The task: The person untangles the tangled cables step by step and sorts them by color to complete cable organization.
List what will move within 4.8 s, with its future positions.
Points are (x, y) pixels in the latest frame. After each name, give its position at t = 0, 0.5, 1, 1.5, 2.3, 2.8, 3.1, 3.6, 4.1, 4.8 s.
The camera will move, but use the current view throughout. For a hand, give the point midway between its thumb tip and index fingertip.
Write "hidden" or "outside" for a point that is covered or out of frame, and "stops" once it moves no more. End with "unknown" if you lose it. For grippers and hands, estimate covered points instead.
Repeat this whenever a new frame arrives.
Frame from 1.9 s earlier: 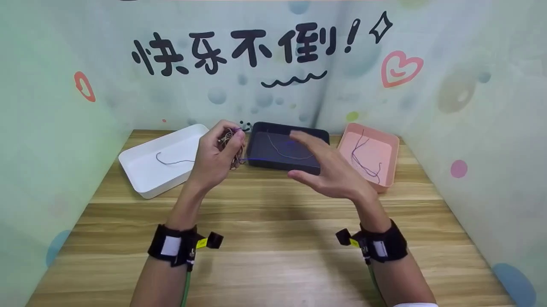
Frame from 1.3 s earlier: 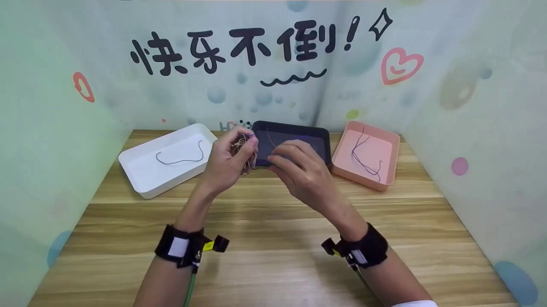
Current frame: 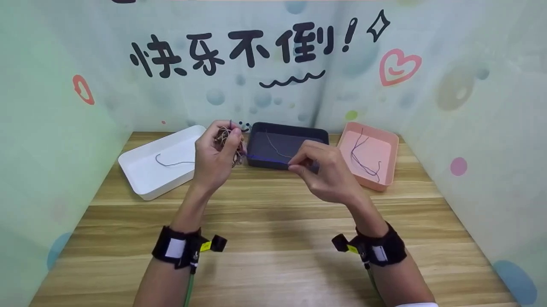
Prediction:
tangled bundle of cables: (228, 142) (221, 140) (199, 135) (209, 137) (226, 144) (235, 147) (245, 149) (250, 155) (248, 155) (245, 160)
purple cable: (265, 162) (271, 160) (316, 153) (370, 126) (348, 153) (351, 158) stops
thin white cable: hidden hidden hidden hidden hidden hidden hidden hidden (273, 146) (283, 152)
left hand: (239, 125) (233, 121) (210, 115) (219, 118) (234, 126) (242, 128) (249, 132) (262, 138) (263, 144) (262, 154)
right hand: (288, 162) (301, 162) (330, 151) (371, 127) (357, 136) (304, 136) (274, 144) (264, 152) (281, 143) (299, 139)

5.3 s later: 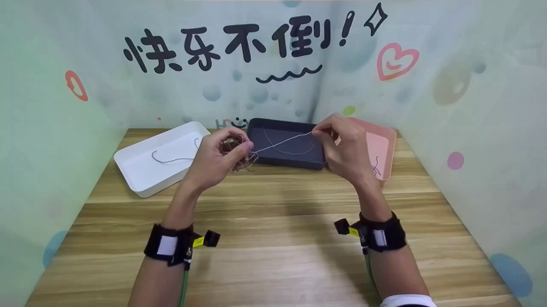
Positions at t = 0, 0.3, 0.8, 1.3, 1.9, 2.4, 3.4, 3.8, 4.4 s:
tangled bundle of cables: (235, 149) (223, 143) (225, 142) (233, 147) (234, 147) (221, 141) (209, 138) (212, 138) (225, 140)
thin white cable: (282, 142) (281, 138) (277, 142) (272, 155) (266, 157) (271, 157) (276, 139) (273, 144) (271, 146)
left hand: (249, 139) (240, 130) (239, 130) (249, 136) (249, 136) (231, 123) (221, 121) (224, 122) (235, 125)
right hand: (313, 126) (320, 122) (307, 142) (280, 147) (283, 150) (297, 148) (287, 129) (288, 138) (284, 129)

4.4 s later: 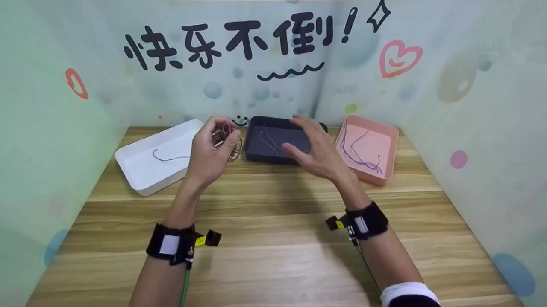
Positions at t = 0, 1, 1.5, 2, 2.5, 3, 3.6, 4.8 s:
tangled bundle of cables: (227, 138) (240, 142) (225, 134) (215, 132) (219, 133) (222, 134) (224, 136) (204, 131)
thin white cable: hidden (262, 161) (267, 151) (276, 140) (271, 156) (261, 153) (258, 154) (287, 132)
left hand: (237, 123) (250, 127) (233, 117) (223, 113) (226, 114) (227, 115) (230, 116) (208, 108)
right hand: (286, 127) (274, 150) (287, 143) (307, 131) (295, 139) (277, 141) (270, 153) (315, 128)

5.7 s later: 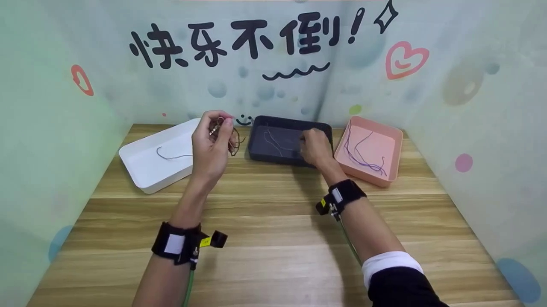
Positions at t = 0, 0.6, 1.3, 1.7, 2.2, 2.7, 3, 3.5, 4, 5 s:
tangled bundle of cables: (223, 134) (236, 140) (265, 151) (271, 152) (268, 154) (265, 157) (260, 158) (257, 162) (263, 169) (240, 160)
thin white cable: hidden hidden hidden hidden (277, 147) (285, 142) (287, 139) (298, 134) (304, 156) (287, 151)
left hand: (231, 113) (243, 117) (266, 129) (272, 132) (270, 131) (267, 131) (263, 130) (264, 133) (281, 168) (258, 162)
right hand: (299, 134) (286, 130) (267, 154) (274, 153) (281, 148) (292, 141) (296, 138) (304, 133) (305, 130) (310, 133)

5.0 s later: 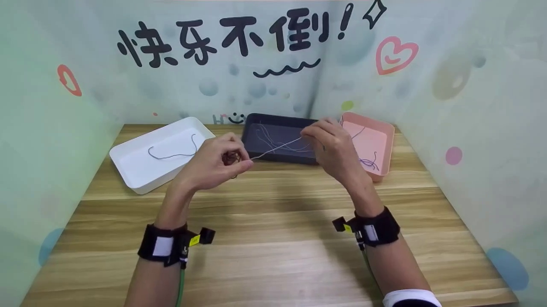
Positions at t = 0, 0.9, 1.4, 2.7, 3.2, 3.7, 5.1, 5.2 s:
tangled bundle of cables: (231, 158) (216, 153) (213, 145) (255, 158) (264, 162) (274, 153) stops
thin white cable: (279, 148) (303, 133) (286, 128) hidden hidden hidden hidden hidden
left hand: (250, 160) (237, 141) (217, 119) (251, 114) (260, 118) (268, 139) (258, 134) (259, 136)
right hand: (301, 129) (323, 124) (308, 125) (255, 142) (262, 144) (276, 132) (287, 125) (290, 124)

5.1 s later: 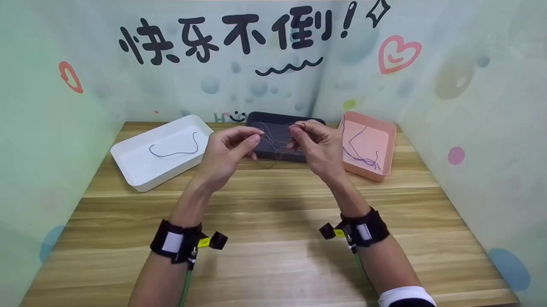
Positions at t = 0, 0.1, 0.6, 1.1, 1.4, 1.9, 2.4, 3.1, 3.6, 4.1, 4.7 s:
tangled bundle of cables: (279, 149) (279, 150) (311, 148) (311, 167) (307, 171) (314, 170) (316, 166) (315, 151) (313, 149) (312, 147) (307, 144)
thin black cable: (268, 143) (273, 144) (279, 148) (269, 141) (265, 137) (259, 138) (219, 121) (174, 119) (173, 132) (165, 153) (165, 153)
left hand: (260, 132) (261, 134) (250, 141) (236, 130) (234, 127) (232, 129) (200, 118) (152, 115) (164, 144) (203, 122) (294, 137)
right hand: (289, 124) (293, 123) (305, 126) (299, 150) (297, 153) (299, 152) (301, 145) (308, 132) (308, 132) (307, 126) (307, 118)

